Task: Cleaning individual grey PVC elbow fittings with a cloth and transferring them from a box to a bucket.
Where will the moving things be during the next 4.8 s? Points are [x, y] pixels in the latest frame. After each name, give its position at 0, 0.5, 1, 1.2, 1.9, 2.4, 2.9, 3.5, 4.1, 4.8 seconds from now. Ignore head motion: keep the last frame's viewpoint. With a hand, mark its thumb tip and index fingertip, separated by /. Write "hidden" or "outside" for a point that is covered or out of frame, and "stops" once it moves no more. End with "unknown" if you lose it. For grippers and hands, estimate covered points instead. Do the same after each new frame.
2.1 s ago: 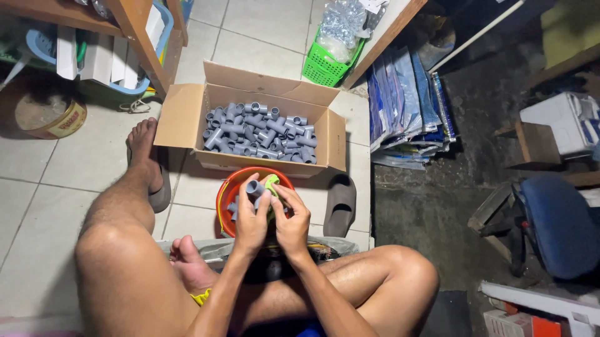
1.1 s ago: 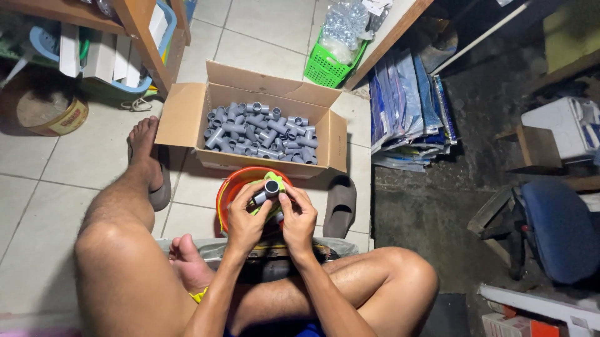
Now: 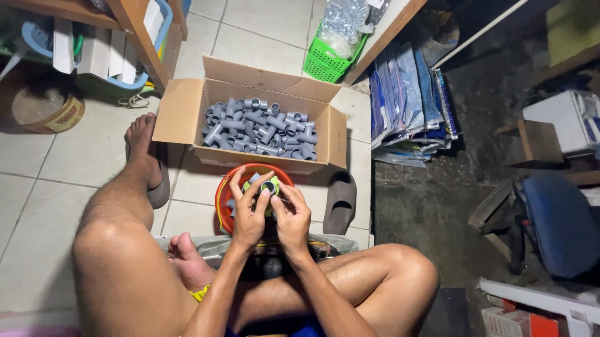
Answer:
grey PVC elbow fitting: [267, 188] [255, 187] [259, 184] [266, 184] [262, 184] [261, 185] [264, 187] [265, 193] [257, 183] [258, 183]
lime green cloth: [273, 185] [268, 188] [269, 189] [263, 193] [270, 188] [268, 189] [270, 186] [269, 187] [266, 192] [266, 199]
left hand: [269, 193]/[272, 175] [267, 194]/[237, 175] [269, 191]/[250, 171] [276, 194]/[257, 169] [270, 195]/[256, 168] [269, 195]/[259, 171] [273, 197]/[263, 173] [273, 201]/[267, 178] [266, 194]/[256, 171] [266, 193]/[257, 170]

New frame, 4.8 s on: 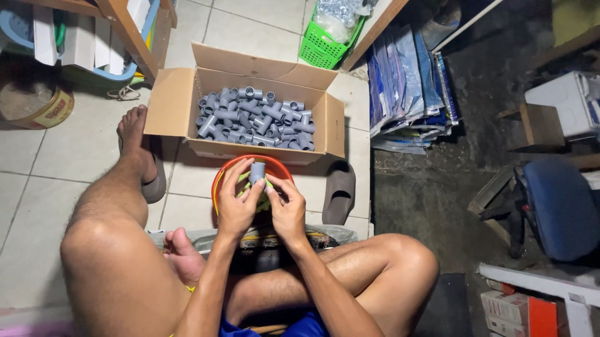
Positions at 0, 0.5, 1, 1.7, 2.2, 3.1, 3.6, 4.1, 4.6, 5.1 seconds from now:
left hand: [265, 184]/[256, 160] [268, 187]/[254, 163] [271, 188]/[252, 167] [269, 190]/[248, 171] [267, 187]/[245, 169] [264, 185]/[245, 166] [270, 189]/[252, 165] stops

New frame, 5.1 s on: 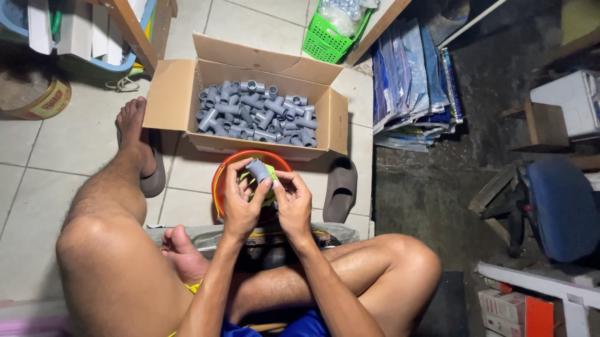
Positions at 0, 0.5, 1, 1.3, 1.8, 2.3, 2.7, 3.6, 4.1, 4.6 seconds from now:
grey PVC elbow fitting: [259, 171] [256, 171] [256, 171] [263, 173] [264, 174] [265, 178] [266, 190] [268, 180] [276, 182] [274, 183]
lime green cloth: [270, 176] [269, 177] [268, 177] [272, 176] [273, 175] [266, 174] [263, 176] [273, 178] [264, 188] [267, 191]
left hand: [271, 182]/[252, 159] [269, 180]/[250, 160] [268, 180]/[251, 161] [274, 184]/[256, 162] [276, 186]/[261, 161] [276, 189]/[267, 158] [276, 199]/[271, 169] [274, 189]/[271, 161] [282, 193]/[281, 164] [278, 192]/[279, 166]
right hand: [273, 182]/[272, 172] [271, 182]/[269, 172] [271, 183]/[270, 173] [277, 181]/[275, 172] [277, 181]/[274, 173] [277, 182]/[268, 176] [276, 187]/[267, 183] [287, 176]/[279, 169] [288, 187]/[282, 178] [285, 182]/[278, 174]

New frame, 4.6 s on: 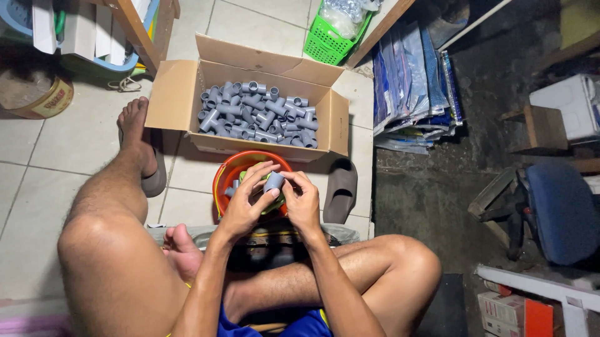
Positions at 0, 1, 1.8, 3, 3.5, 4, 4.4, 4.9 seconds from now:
grey PVC elbow fitting: [274, 183] [273, 181] [267, 176] [262, 175] [261, 175] [262, 176] stops
left hand: [277, 192]/[278, 166] [279, 190]/[278, 166] [272, 184]/[269, 161] [272, 184]/[266, 161] [268, 182]/[263, 160] [270, 183]/[269, 154] [270, 183]/[276, 159] [269, 185]/[276, 160]
right hand: [284, 182]/[278, 175] [283, 183]/[277, 176] [278, 184]/[273, 178] [275, 184]/[270, 177] stops

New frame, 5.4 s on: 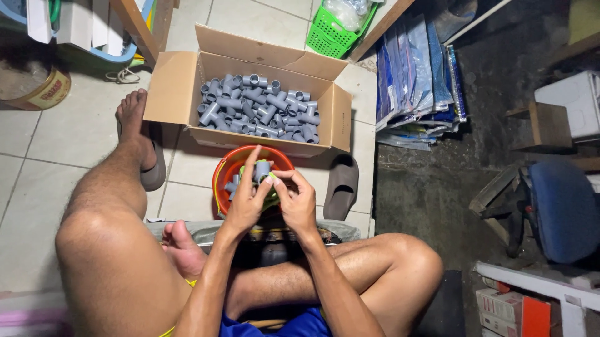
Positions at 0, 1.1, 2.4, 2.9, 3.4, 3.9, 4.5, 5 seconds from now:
grey PVC elbow fitting: [262, 171] [267, 177] [282, 181] [280, 179] [281, 180] [274, 173] [271, 170] [274, 167]
lime green cloth: [269, 179] [273, 169] [259, 170] [259, 168] [257, 169] [258, 177] stops
left hand: [270, 179]/[262, 147] [281, 191]/[268, 155] [287, 197]/[287, 169] [286, 195]/[286, 167] [291, 196]/[289, 168] [282, 186]/[278, 160] [280, 181]/[270, 158] [278, 181]/[272, 157]
right hand: [274, 181]/[271, 173] [278, 176]/[274, 170] [289, 174]/[289, 167] [289, 175]/[288, 167] [288, 177]/[287, 167] [285, 175]/[285, 166] [277, 178]/[280, 164] [280, 177]/[283, 164]

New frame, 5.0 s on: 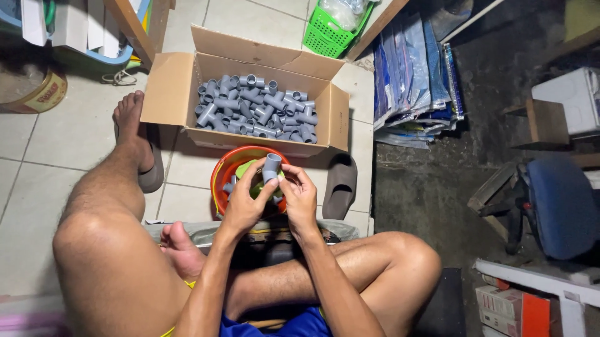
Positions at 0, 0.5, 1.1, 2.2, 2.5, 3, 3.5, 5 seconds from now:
grey PVC elbow fitting: [271, 168] [272, 169] [268, 170] [257, 166] [263, 167] [254, 170] [251, 171] [255, 176]
lime green cloth: [257, 176] [258, 177] [255, 180] [264, 183] [270, 177] [270, 169] [269, 170] [271, 174]
left hand: [275, 182]/[269, 159] [277, 182]/[270, 162] [275, 184]/[266, 165] [269, 178]/[257, 161] [273, 179]/[259, 149] [269, 178]/[243, 162] [269, 178]/[240, 166] [273, 180]/[253, 172]

